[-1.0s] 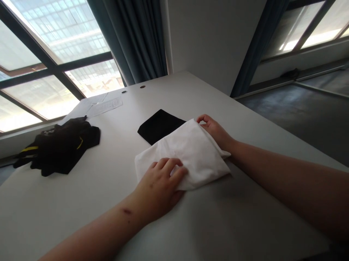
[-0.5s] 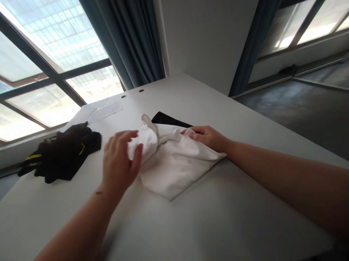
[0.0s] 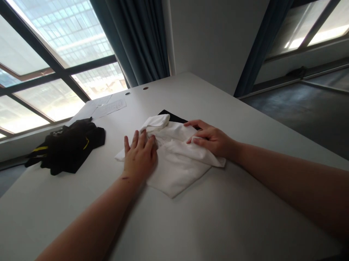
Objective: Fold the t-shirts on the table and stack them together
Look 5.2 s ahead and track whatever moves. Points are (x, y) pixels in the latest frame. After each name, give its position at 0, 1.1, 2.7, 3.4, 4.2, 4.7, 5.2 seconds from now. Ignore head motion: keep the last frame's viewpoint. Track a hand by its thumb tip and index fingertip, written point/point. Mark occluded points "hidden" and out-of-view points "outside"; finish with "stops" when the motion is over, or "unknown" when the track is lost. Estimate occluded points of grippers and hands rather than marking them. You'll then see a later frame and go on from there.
white t-shirt: (172, 155) (163, 160) (39, 124) (68, 139) (59, 144) stops
black t-shirt with pink lettering: (173, 117) (173, 117) (173, 117) (173, 117) (196, 157) (182, 160) (181, 160)
left hand: (153, 148)/(154, 138) (152, 147)/(155, 148) (31, 129)/(21, 128) (83, 145)/(72, 144) (191, 175)/(186, 153) (162, 151)/(166, 150) (157, 152)/(156, 151)
right hand: (191, 140)/(186, 144) (197, 141)/(186, 155) (185, 154)/(180, 151) (187, 162)/(179, 154) (192, 154)/(191, 157) (194, 131)/(193, 138) (193, 141)/(196, 139)

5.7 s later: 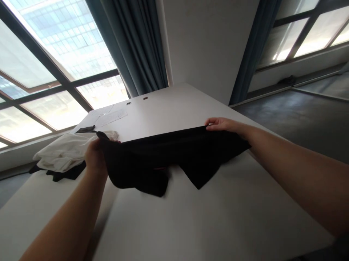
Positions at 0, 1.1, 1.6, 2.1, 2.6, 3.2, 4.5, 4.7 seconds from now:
black t-shirt with pink lettering: (172, 154) (175, 152) (122, 148) (82, 146) (78, 143) (77, 150) stops
right hand: (204, 127)/(206, 126) (188, 153)/(180, 145) (190, 141)/(186, 139) (189, 151)/(186, 151) (189, 153)/(183, 151) (187, 154)/(179, 146) (201, 242)/(209, 232) (216, 258)/(220, 249)

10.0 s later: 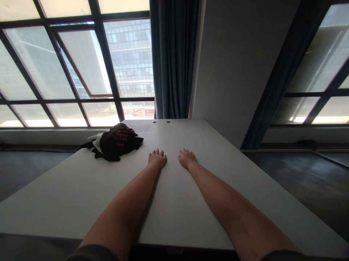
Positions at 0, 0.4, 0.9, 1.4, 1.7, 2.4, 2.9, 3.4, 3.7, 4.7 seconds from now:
black t-shirt with pink lettering: (119, 141) (119, 141) (121, 139) (120, 139) (120, 139) (122, 139) (122, 139) (131, 138) (132, 138) (138, 139)
left hand: (166, 155)/(163, 151) (163, 169)/(164, 160) (125, 148)/(118, 140) (122, 150)/(117, 144) (124, 151)/(121, 144) (124, 149)/(124, 144) (128, 146)/(128, 142) (142, 147)/(144, 144) (140, 146)/(138, 140) (144, 144)/(145, 143)
right hand: (179, 156)/(180, 151) (179, 170)/(177, 162) stops

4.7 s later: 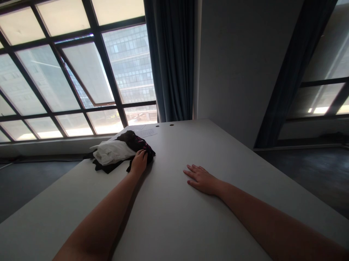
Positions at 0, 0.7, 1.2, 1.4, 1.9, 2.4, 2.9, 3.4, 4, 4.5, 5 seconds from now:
black t-shirt with pink lettering: (139, 147) (148, 151) (150, 151) (151, 152) (178, 169) (182, 179) (182, 180) (182, 181) (182, 179) (183, 185) (182, 185)
left hand: (145, 153)/(147, 151) (157, 156)/(159, 157) (154, 158)/(153, 156) (157, 161)/(156, 157) (179, 174)/(182, 173) (174, 169)/(172, 167) (173, 170)/(173, 164) (172, 171)/(173, 167) (168, 166)/(170, 168) (170, 169)/(171, 168) (168, 166)/(168, 164)

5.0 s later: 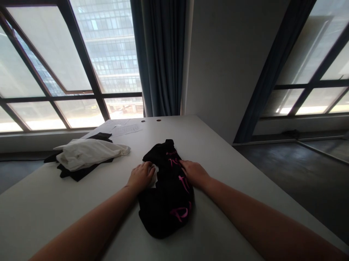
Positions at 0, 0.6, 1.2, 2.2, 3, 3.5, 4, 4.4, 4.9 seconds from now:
black t-shirt with pink lettering: (167, 188) (166, 188) (167, 187) (165, 182) (164, 173) (162, 177) (167, 172) (166, 173) (168, 177)
left hand: (153, 169)/(153, 166) (157, 169)/(159, 159) (160, 173)/(161, 171) (141, 156)/(139, 157) (126, 151)/(122, 149) (138, 153)/(138, 148) (146, 163)/(146, 157) (138, 161)/(133, 157) (143, 175)/(144, 172)
right hand: (180, 167)/(177, 162) (180, 166)/(176, 160) (180, 166)/(177, 159) (185, 153)/(185, 150) (195, 149)/(197, 147) (197, 150)/(197, 142) unknown

